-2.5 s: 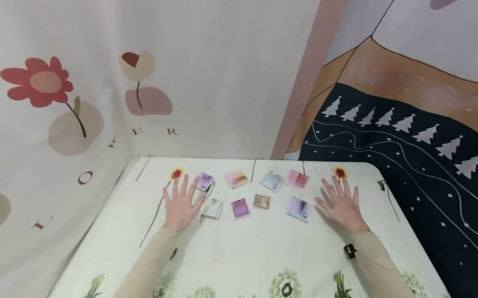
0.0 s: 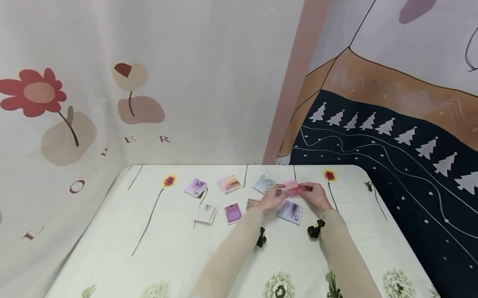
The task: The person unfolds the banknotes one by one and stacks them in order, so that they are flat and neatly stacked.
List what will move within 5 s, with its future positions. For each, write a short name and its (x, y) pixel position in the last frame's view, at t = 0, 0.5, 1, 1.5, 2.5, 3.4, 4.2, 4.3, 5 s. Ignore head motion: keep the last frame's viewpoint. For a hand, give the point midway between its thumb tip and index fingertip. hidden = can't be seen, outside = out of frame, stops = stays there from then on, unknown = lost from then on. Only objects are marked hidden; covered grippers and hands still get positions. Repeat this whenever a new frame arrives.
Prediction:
pink 100 banknote: (294, 189) (295, 191) (292, 186) (283, 193) (269, 207) (262, 218) (264, 221) (264, 222) (260, 222)
left hand: (281, 191) (281, 188) (275, 185) (267, 195) (253, 209) (255, 217) (253, 220) (251, 220) (239, 219)
right hand: (293, 189) (297, 192) (296, 188) (287, 193) (268, 211) (257, 212) (264, 215) (264, 215) (268, 215)

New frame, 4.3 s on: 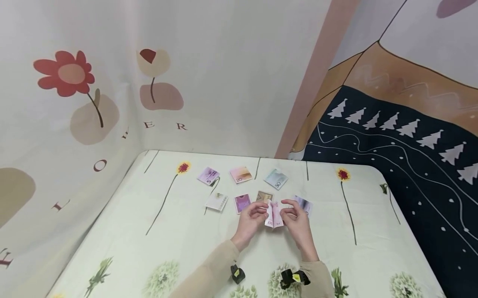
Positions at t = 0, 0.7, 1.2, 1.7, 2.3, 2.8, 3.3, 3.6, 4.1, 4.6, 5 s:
pink 100 banknote: (274, 214) (270, 214) (269, 214) (267, 213) (265, 216) (259, 226) (252, 232) (247, 233) stops
left hand: (262, 212) (250, 210) (245, 210) (240, 210) (234, 216) (229, 225) (223, 230) (218, 231) (219, 232) (220, 232) (224, 228)
right hand: (275, 208) (279, 209) (282, 209) (282, 209) (281, 213) (274, 222) (267, 227) (261, 228) (261, 230) (263, 232) (266, 229)

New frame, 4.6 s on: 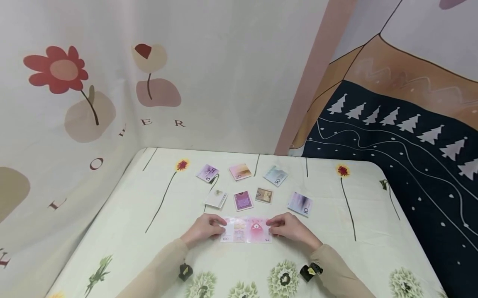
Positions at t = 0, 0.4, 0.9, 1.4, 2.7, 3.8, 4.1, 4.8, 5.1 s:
left hand: (219, 229) (223, 225) (228, 220) (237, 213) (256, 197) (261, 178) (260, 175) stops
right hand: (262, 229) (265, 227) (270, 220) (274, 204) (272, 178) (269, 181) stops

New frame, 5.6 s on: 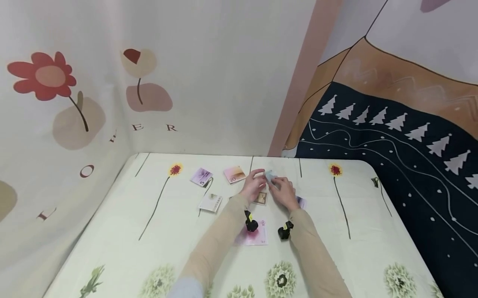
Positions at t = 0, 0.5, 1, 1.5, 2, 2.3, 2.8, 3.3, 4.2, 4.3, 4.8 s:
blue-green 50 banknote: (270, 177) (270, 176) (268, 180) (268, 191) (272, 201) (273, 202) (270, 200) (260, 203) (253, 213) (252, 213) (248, 217)
left hand: (259, 176) (264, 173) (263, 175) (264, 185) (263, 194) (259, 194) (251, 192) (232, 194) (225, 211) (224, 212) (219, 214)
right hand: (264, 182) (264, 179) (262, 183) (264, 191) (275, 191) (277, 197) (282, 200) (276, 202) (269, 208) (267, 209) (263, 211)

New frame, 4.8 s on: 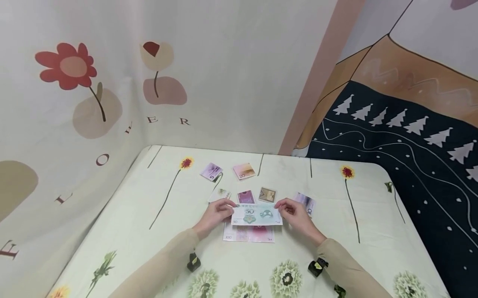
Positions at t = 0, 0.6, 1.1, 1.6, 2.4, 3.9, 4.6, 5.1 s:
blue-green 50 banknote: (256, 214) (251, 226) (249, 228) stops
left hand: (228, 210) (221, 220) (221, 222) (221, 223) (221, 224) (220, 221) (224, 202) (224, 193)
right hand: (272, 209) (265, 222) (264, 224) (262, 224) (261, 223) (263, 216) (260, 188) (256, 174)

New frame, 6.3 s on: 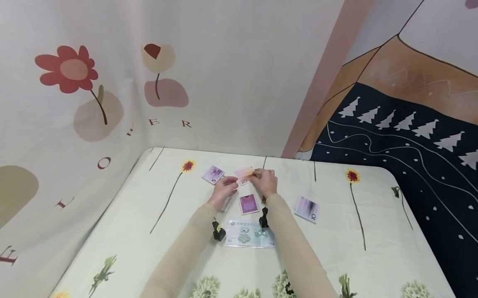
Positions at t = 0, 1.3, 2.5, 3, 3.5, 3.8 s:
orange-pink 20 banknote: (245, 175) (249, 178) (250, 180) (257, 183) (263, 191) (263, 196)
left hand: (230, 183) (235, 178) (242, 178) (250, 181) (253, 189) (249, 193)
right hand: (245, 175) (247, 180) (244, 178) (251, 180) (263, 187) (269, 191)

